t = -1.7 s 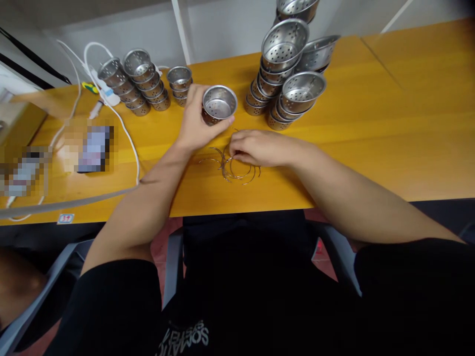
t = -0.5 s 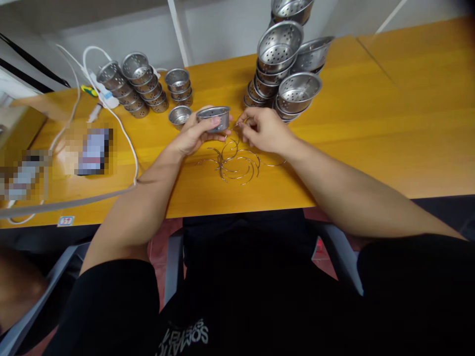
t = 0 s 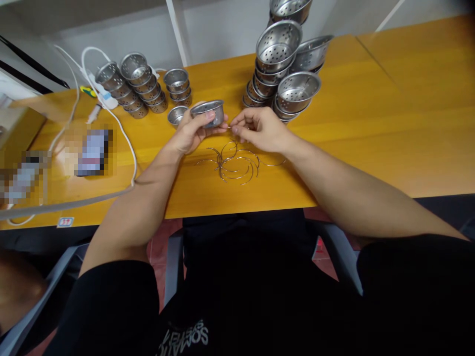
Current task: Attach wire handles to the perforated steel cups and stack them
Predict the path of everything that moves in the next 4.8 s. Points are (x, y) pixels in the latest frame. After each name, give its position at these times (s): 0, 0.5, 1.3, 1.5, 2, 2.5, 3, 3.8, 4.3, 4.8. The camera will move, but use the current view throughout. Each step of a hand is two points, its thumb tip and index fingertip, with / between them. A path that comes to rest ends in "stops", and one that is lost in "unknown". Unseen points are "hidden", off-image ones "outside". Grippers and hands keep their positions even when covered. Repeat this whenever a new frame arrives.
perforated steel cup: (208, 114) (213, 119) (213, 114) (215, 115) (225, 121) (229, 123) (226, 123) (220, 116) stops
curved wire handle: (232, 133) (230, 139) (235, 124) (238, 118) (235, 112) (236, 116) (230, 120) (226, 114) (225, 116) hidden
left hand: (216, 116)/(219, 110) (223, 131)/(221, 118) (226, 135)/(215, 103) (224, 141)/(216, 103) (232, 151)/(226, 108) (238, 145)/(229, 110) (235, 147)/(231, 111) (230, 141)/(223, 104) (229, 139)/(222, 101) (231, 140)/(224, 100)
right hand: (223, 128)/(232, 131) (221, 135)/(228, 136) (228, 121)/(238, 121) (231, 117)/(239, 115) (226, 115)/(233, 117) (223, 113)/(232, 115) (228, 123)/(240, 120) (227, 123)/(231, 112) (227, 130)/(226, 122) (226, 146)/(219, 129)

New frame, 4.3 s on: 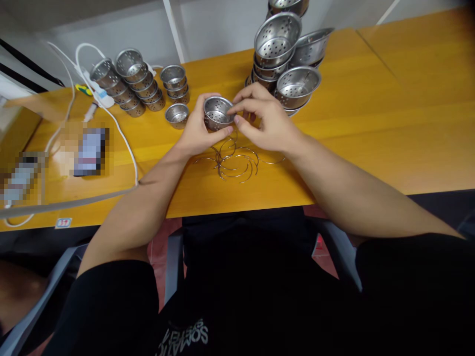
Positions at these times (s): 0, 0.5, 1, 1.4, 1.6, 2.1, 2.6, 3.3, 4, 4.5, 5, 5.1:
perforated steel cup: (217, 114) (221, 114) (226, 116) (319, 39) (322, 51) (306, 70) stops
perforated steel cup: (177, 116) (177, 116) (177, 116) (177, 116) (177, 116) (177, 116) (177, 116) (177, 116) (177, 116) (177, 116) (194, 114) (197, 114)
left hand: (227, 138)/(220, 98) (230, 138)/(222, 98) (229, 145)/(222, 94) (226, 126)/(216, 87) (224, 124)/(216, 90) (223, 125)/(215, 89) (223, 125)/(216, 90) (224, 124)/(218, 96) (223, 126)/(218, 98) (224, 123)/(219, 95) (212, 111)/(197, 79) (209, 116)/(186, 83)
right hand: (225, 128)/(224, 120) (224, 144)/(217, 127) (219, 143)/(215, 97) (288, 92)/(305, 9) (308, 90)/(312, 30) (295, 100)/(296, 49) (290, 99)/(293, 49) (289, 111)/(302, 55) (289, 108)/(312, 56) (304, 79)/(322, 27) unknown

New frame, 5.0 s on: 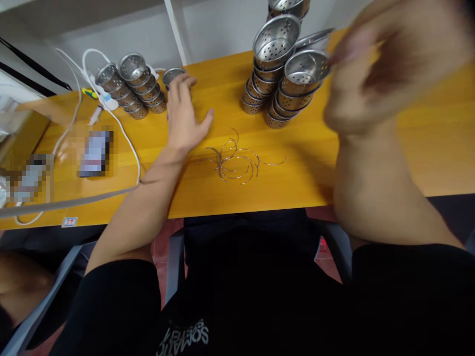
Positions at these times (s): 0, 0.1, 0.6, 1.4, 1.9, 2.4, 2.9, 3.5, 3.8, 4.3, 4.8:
perforated steel cup: (196, 116) (199, 116) (211, 114) (210, 113) (211, 112) (209, 110) (208, 108) (210, 114) (214, 109) (220, 116) (229, 122)
curved wire handle: hidden hidden hidden hidden (225, 148) (232, 142) (241, 130) (237, 123) (238, 119) (234, 109) (237, 114)
left hand: (214, 113)/(199, 81) (211, 117)/(188, 85) (212, 128)/(192, 98) (219, 128)/(204, 107) (221, 127)/(209, 105) (222, 123)/(206, 102) (221, 116)/(207, 92) (230, 128)/(212, 104) (227, 125)/(214, 93) (231, 138)/(220, 105) (237, 145)/(228, 107)

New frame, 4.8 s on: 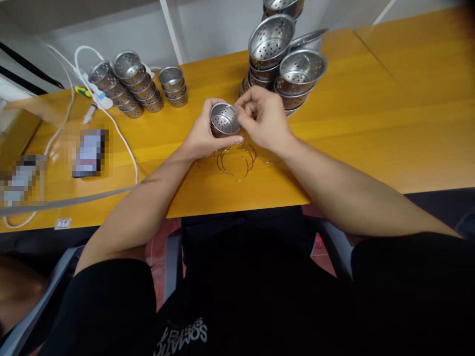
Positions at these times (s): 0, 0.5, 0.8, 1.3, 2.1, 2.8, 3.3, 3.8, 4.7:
perforated steel cup: (225, 121) (219, 119) (222, 120) (221, 120) (219, 116) (219, 114) (227, 87) (257, 74) (308, 52)
curved wire handle: (233, 113) (227, 119) (226, 120) (223, 123) (222, 116) hidden hidden hidden hidden
left hand: (234, 144)/(224, 106) (226, 141)/(226, 107) (229, 143)/(226, 105) (229, 143)/(225, 105) (228, 136)/(219, 100) (225, 136)/(221, 100) (227, 131)/(219, 97) (224, 126)/(219, 102) (225, 126)/(222, 110)
right hand: (223, 109)/(232, 112) (224, 125)/(231, 119) (223, 125)/(237, 117) (221, 126)/(232, 118) (226, 130)/(225, 122) (225, 138)/(220, 119) (238, 117)/(237, 99) unknown

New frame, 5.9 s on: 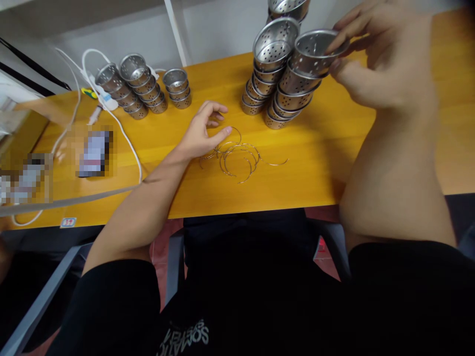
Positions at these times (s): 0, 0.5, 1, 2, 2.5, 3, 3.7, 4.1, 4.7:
perforated steel cup: (175, 80) (175, 80) (175, 80) (186, 93) (187, 96) (185, 99) (175, 91) (209, 106) (209, 112)
short stack of steel cups: (180, 99) (180, 99) (180, 99) (192, 111) (193, 115) (192, 119) (180, 115) stops
curved wire handle: hidden hidden hidden hidden hidden hidden (226, 140) (229, 130) (232, 125)
left hand: (227, 129)/(226, 114) (228, 128)/(226, 115) (221, 120)/(214, 101) (200, 100)/(180, 103) (201, 101)/(180, 107) (194, 102)/(181, 99) (188, 99)/(170, 85) (226, 121)/(209, 96) (230, 127)/(210, 101)

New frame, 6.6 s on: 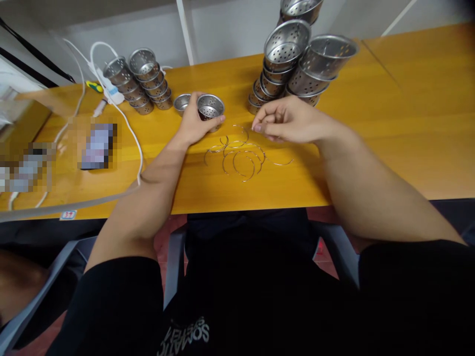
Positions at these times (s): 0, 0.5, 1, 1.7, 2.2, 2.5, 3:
curved wire handle: (251, 131) (261, 136) (270, 126) (274, 114) (276, 107) stops
right hand: (245, 136)/(255, 132) (260, 141)/(269, 140) (274, 129)/(276, 133) (271, 121)/(279, 122) (273, 115)/(282, 114) (273, 113)/(285, 111) (279, 111)/(285, 111)

